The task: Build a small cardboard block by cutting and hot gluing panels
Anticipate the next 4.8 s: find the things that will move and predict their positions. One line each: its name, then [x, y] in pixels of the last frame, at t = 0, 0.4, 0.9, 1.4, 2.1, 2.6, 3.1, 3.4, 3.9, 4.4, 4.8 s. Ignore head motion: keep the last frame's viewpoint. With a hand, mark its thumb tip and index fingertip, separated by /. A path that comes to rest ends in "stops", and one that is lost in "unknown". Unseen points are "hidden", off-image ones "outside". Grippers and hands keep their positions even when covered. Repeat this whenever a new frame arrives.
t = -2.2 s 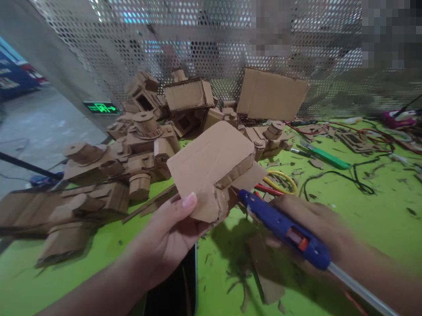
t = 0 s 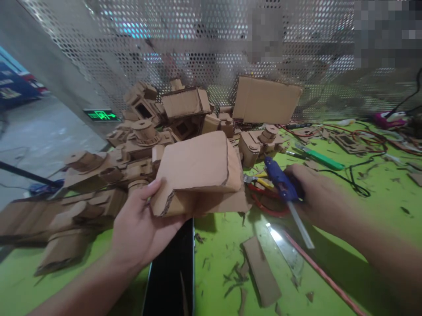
cardboard block with rounded corner: [199, 175] [206, 177] [195, 166] [187, 164] [159, 148] [180, 155] [194, 165] [195, 167] [180, 157] [178, 158] [183, 158]
blue hot glue gun: [281, 180] [296, 184] [324, 198] [329, 213] stops
left hand: [162, 176]/[181, 166] [179, 183]/[191, 163] [166, 166]/[179, 158] [154, 168]/[170, 160] [120, 159]/[140, 155] [153, 168]/[152, 158] [172, 175]/[175, 173] [174, 176]/[176, 172] [158, 171]/[169, 155] [156, 173]/[166, 158] [154, 170]/[170, 153]
right hand: [285, 193]/[285, 185] [309, 195]/[300, 187] [338, 199]/[326, 194] [204, 269]/[185, 259] [159, 253]/[170, 259] [221, 214]/[212, 205] [235, 291]/[212, 275] outside/[217, 310] [162, 294]/[214, 268] [163, 270]/[218, 266] [238, 189]/[253, 201]

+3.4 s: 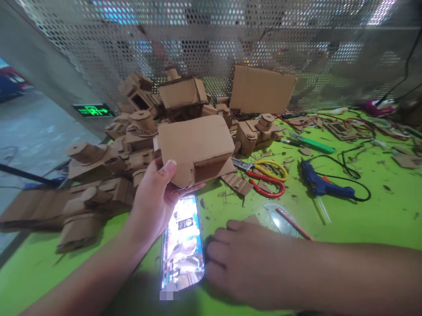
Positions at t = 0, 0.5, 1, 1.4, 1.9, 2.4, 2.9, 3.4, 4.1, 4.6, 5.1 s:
cardboard block with rounded corner: [196, 151] [183, 141] [181, 142] [185, 143] [183, 141] [187, 143] [176, 138] [176, 138] [179, 139] [181, 142] [184, 143]
left hand: [179, 158]/[179, 157] [164, 153]/[171, 140] [162, 154]/[169, 143] [160, 153]/[172, 139] [154, 147]/[173, 141] [156, 149]/[174, 142] [144, 146]/[162, 135] [142, 145]/[159, 133] [147, 147]/[165, 133] [151, 147]/[167, 136] [154, 149]/[172, 144]
right hand: [220, 278]/[222, 274] [174, 260]/[218, 241] [173, 241]/[221, 238] [237, 170]/[251, 182] [266, 178]/[267, 172] [265, 179]/[266, 172] [265, 177]/[263, 177] [268, 180]/[270, 186] [265, 187]/[261, 189] [261, 191]/[255, 193] [258, 189]/[258, 193]

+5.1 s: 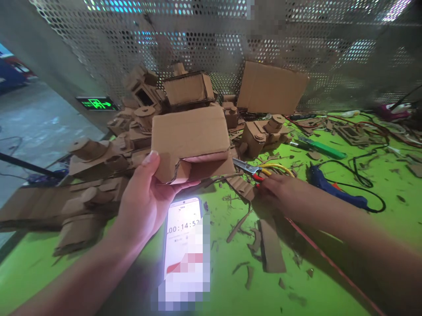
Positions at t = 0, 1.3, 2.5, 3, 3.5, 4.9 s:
cardboard block with rounded corner: [191, 145] [205, 155] [166, 125] [171, 130] [201, 153] [202, 156]
left hand: [160, 151]/[179, 145] [179, 158]/[190, 148] [145, 142]/[155, 138] [145, 142]/[159, 137] [177, 154]/[185, 148] [179, 162]/[185, 147]
right hand: [264, 194]/[264, 198] [276, 158]/[250, 164] [177, 240]/[161, 237] [194, 226]/[180, 227] [277, 184]/[270, 177] [270, 187]/[263, 178]

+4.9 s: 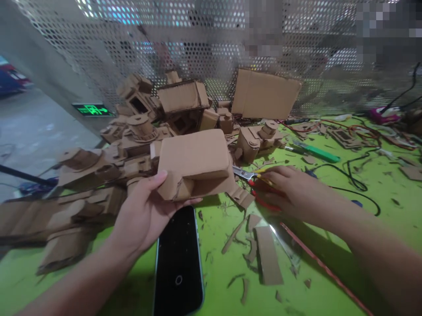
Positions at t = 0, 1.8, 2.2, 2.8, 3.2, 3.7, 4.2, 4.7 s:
cardboard block with rounded corner: [194, 164] [192, 177] [192, 178] [194, 181] [198, 181] [192, 171] [187, 171] [195, 175]
red and yellow handled scissors: [255, 179] [276, 189] [275, 186] [278, 176] [279, 184] [273, 185] stops
left hand: [171, 172]/[178, 156] [140, 189]/[156, 167] unknown
right hand: [265, 193]/[259, 184] [263, 202]/[265, 190] [262, 191]/[268, 190] [267, 184]/[286, 190] [265, 197]/[276, 188] [260, 195]/[277, 195] [263, 193]/[283, 195] [263, 196]/[279, 195]

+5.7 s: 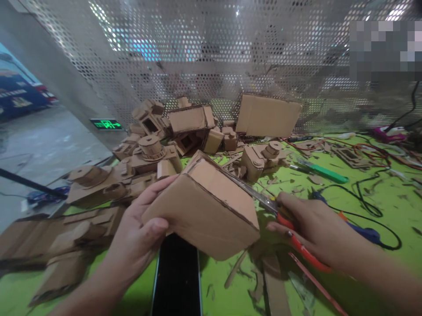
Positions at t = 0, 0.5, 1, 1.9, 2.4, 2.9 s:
cardboard block with rounded corner: [204, 207] [211, 217] [216, 221] [219, 228] [216, 237] [216, 246]
red and yellow handled scissors: [280, 218] [280, 221] [277, 223] [276, 227] [279, 231] [283, 221]
left hand: [169, 215]/[178, 180] [182, 226]/[183, 188] [191, 240]/[186, 189] [193, 255]/[190, 192] [160, 270]/[189, 191] [180, 258]/[189, 188]
right hand: [267, 223]/[288, 224] [277, 223]/[286, 225] [270, 221]/[283, 226] [277, 233]/[276, 225] [276, 243]/[274, 236] [258, 233]/[272, 237]

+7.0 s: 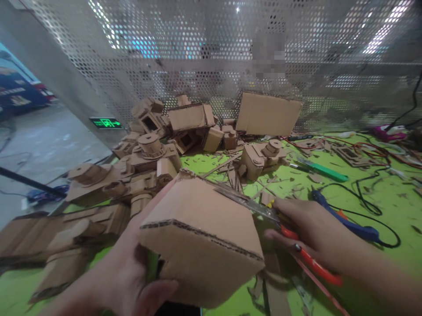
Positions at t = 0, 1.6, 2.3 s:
cardboard block with rounded corner: hidden [233, 266] [220, 231]
red and yellow handled scissors: [281, 228] [275, 234] [284, 216]
right hand: [266, 227]/[282, 230] [280, 240]/[273, 224] [275, 221]/[283, 223]

